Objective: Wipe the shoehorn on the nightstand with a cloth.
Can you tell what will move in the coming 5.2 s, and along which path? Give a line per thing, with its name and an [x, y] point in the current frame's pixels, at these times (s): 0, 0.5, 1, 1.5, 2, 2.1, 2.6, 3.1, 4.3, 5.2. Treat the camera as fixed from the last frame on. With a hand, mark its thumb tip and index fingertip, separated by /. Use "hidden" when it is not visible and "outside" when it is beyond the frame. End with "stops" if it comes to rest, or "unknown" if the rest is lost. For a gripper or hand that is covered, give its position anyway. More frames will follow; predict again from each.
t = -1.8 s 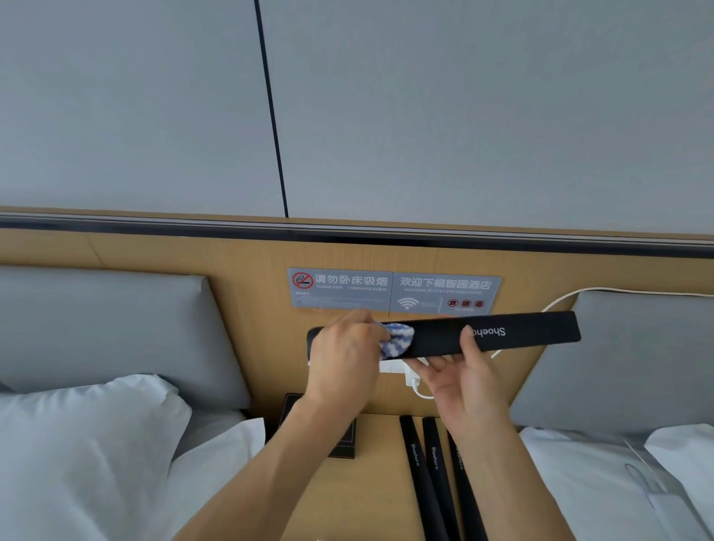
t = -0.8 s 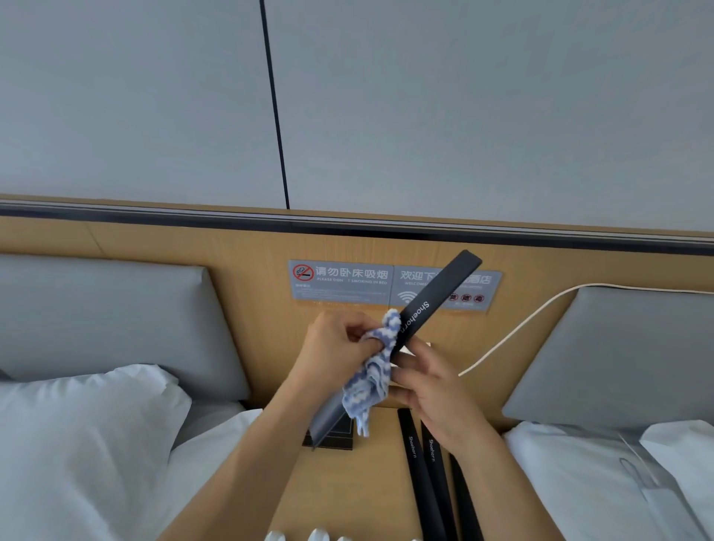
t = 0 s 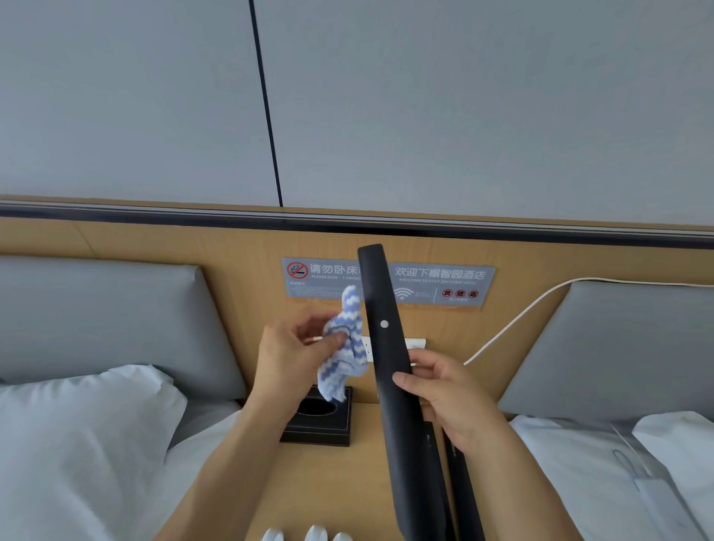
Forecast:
long black shoehorn: [398, 385] [402, 389] [392, 394] [402, 345] [430, 325] [428, 327] [433, 332] [413, 347] [386, 495] [383, 474]
blue and white striped cloth: [344, 346] [409, 341] [367, 249] [422, 296] [411, 316] [406, 317] [308, 328] [367, 359] [327, 459] [306, 490]
left hand: [340, 339]/[344, 320] [390, 352]/[406, 339] [351, 247]/[367, 236] [410, 303]/[420, 291] [397, 320]/[401, 312] [392, 324]/[395, 320] [294, 317]/[301, 311] [352, 352]/[360, 352] [323, 445]/[323, 436] [295, 483]/[302, 469]
right hand: [394, 378]/[384, 363] [393, 374]/[389, 351] [384, 380]/[373, 347] [395, 346]/[401, 323] [437, 320]/[414, 307] [438, 324]/[420, 310] [464, 331]/[453, 312] [421, 342]/[407, 332] [375, 486]/[391, 484] [373, 462]/[392, 460]

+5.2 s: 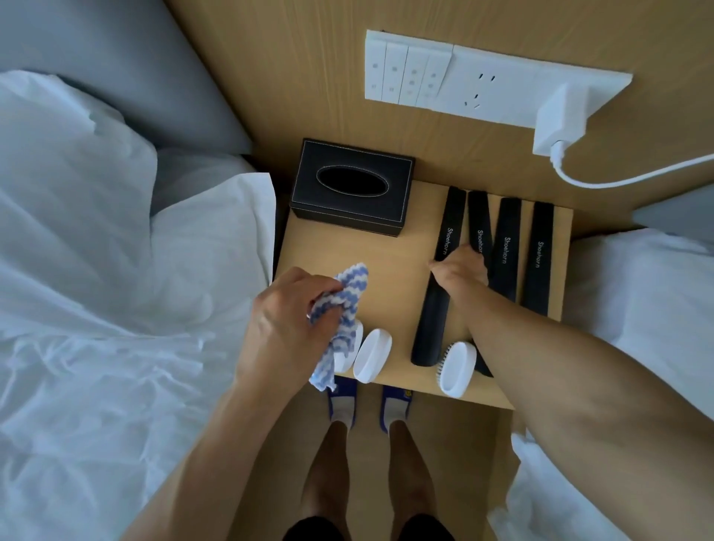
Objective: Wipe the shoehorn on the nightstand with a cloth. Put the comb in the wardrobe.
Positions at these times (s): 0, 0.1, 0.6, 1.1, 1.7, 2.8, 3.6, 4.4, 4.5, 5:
blue and white striped cloth: [343, 318] [344, 316] [383, 297] hidden hidden hidden hidden hidden hidden hidden
left hand: [326, 308]/[337, 289] [328, 304]/[337, 284] [369, 271]/[387, 260] unknown
right hand: [428, 261]/[452, 261] [427, 262]/[451, 262] [423, 243]/[415, 234] unknown

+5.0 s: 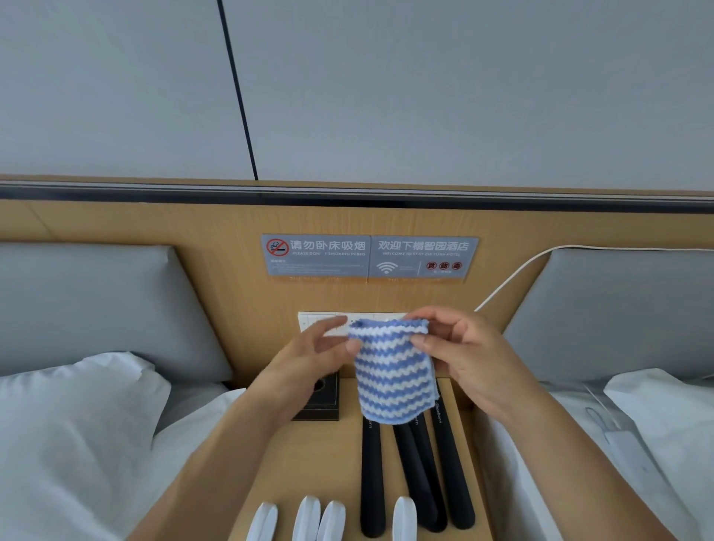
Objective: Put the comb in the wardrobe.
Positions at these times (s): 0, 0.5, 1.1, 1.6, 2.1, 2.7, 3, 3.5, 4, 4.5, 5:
blue and white striped cloth: [393, 369] [363, 398] [322, 470] [305, 442] [304, 445] [303, 446] [303, 446] [303, 446] [303, 446] [303, 446] hidden
white oval brush comb: [262, 524] [262, 524] [262, 524] [262, 524] [262, 524] [262, 524] [262, 518] [272, 460] [390, 367] outside hidden
white oval brush comb: [331, 523] [331, 523] [331, 523] [331, 523] [331, 523] [331, 523] [325, 524] [342, 482] [459, 410] outside hidden
left hand: [363, 342]/[358, 320] [327, 358]/[340, 372] [302, 439]/[302, 443] [286, 428]/[279, 428] [287, 454]/[292, 431] [276, 474]/[271, 456] [267, 527]/[252, 516] [277, 468]/[271, 454] [401, 362]/[397, 358] outside unknown
right hand: [412, 337]/[401, 324] [395, 363]/[385, 363] [344, 455]/[340, 451] [323, 431]/[327, 437] [316, 458]/[314, 432] [331, 471]/[336, 465] [327, 521]/[348, 508] [345, 485]/[350, 474] [459, 399]/[467, 385] outside unknown

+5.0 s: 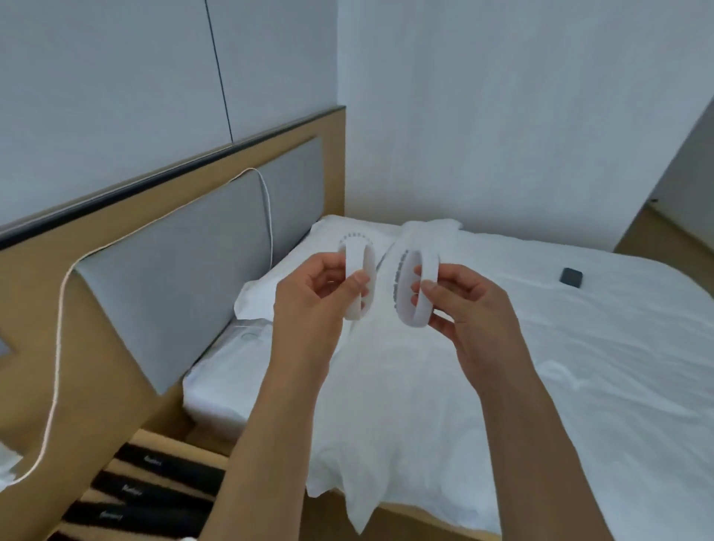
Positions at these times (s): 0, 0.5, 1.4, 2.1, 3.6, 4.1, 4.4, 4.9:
white oval brush comb: [357, 276] [444, 338] outside outside hidden hidden outside outside
white oval brush comb: [416, 284] [521, 371] outside hidden hidden hidden hidden outside
left hand: [359, 276]/[357, 263] [448, 350]/[449, 338] outside unknown
right hand: [424, 287]/[420, 271] [526, 383]/[525, 366] outside unknown

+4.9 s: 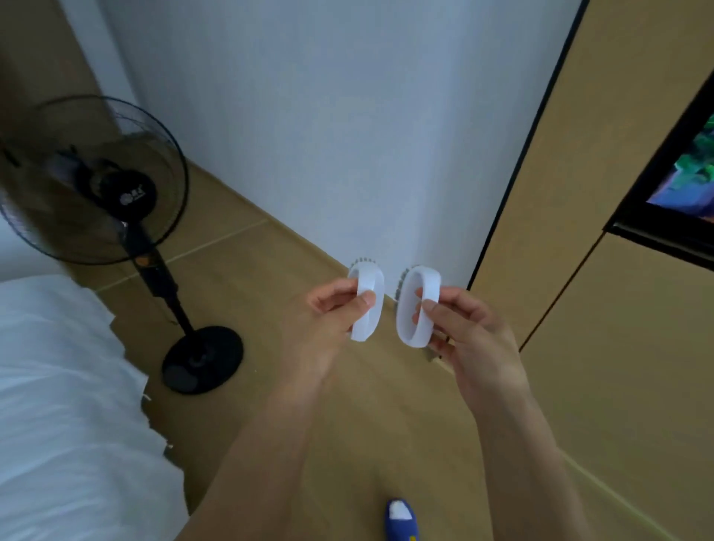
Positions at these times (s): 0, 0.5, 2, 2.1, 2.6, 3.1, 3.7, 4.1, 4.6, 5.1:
white oval brush comb: [366, 299] [375, 200] [252, 81] [251, 73] [232, 71] [185, 49] [156, 40] [143, 41] [104, 39] [47, 26]
white oval brush comb: [417, 306] [404, 201] [268, 87] [265, 80] [248, 76] [203, 55] [170, 46] [155, 45] [118, 44] [61, 33]
left hand: [370, 294]/[366, 279] [373, 193]/[372, 185] [252, 83]/[249, 74] [251, 75]/[248, 65] [233, 73]/[229, 65] [186, 52]/[181, 43] [156, 41]/[151, 34] [143, 41]/[139, 37] [105, 40]/[100, 34] [48, 26]/[44, 21]
right hand: [426, 305]/[420, 296] [409, 201]/[404, 194] [270, 87]/[267, 83] [267, 80]/[264, 75] [251, 75]/[247, 72] [206, 55]/[203, 52] [173, 45]/[169, 43] [158, 44]/[155, 42] [121, 42]/[118, 43] [63, 32]/[60, 29]

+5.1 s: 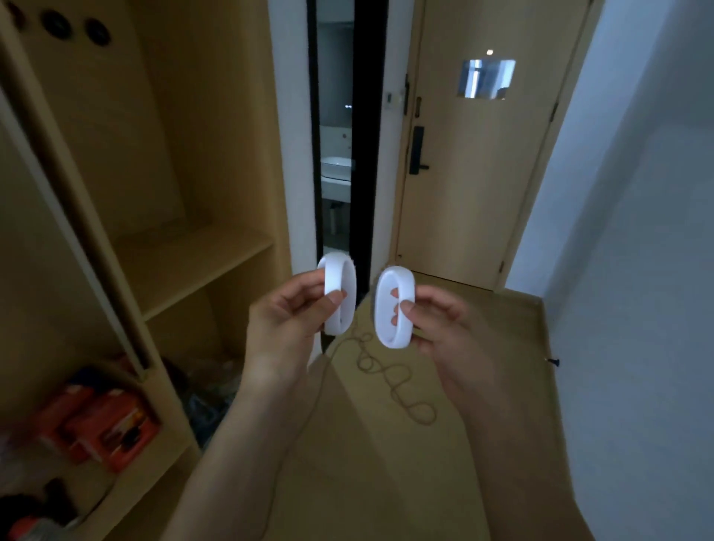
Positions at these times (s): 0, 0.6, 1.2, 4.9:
white oval brush comb: [337, 292] [290, 200] [214, 188] [171, 208]
white oval brush comb: [394, 307] [321, 206] [243, 189] hidden
left hand: [340, 295]/[339, 273] [295, 198]/[286, 193] [214, 186]/[208, 182] [175, 212]/[163, 204]
right hand: [404, 308]/[400, 293] [324, 203]/[319, 199] [243, 192]/[241, 179] unknown

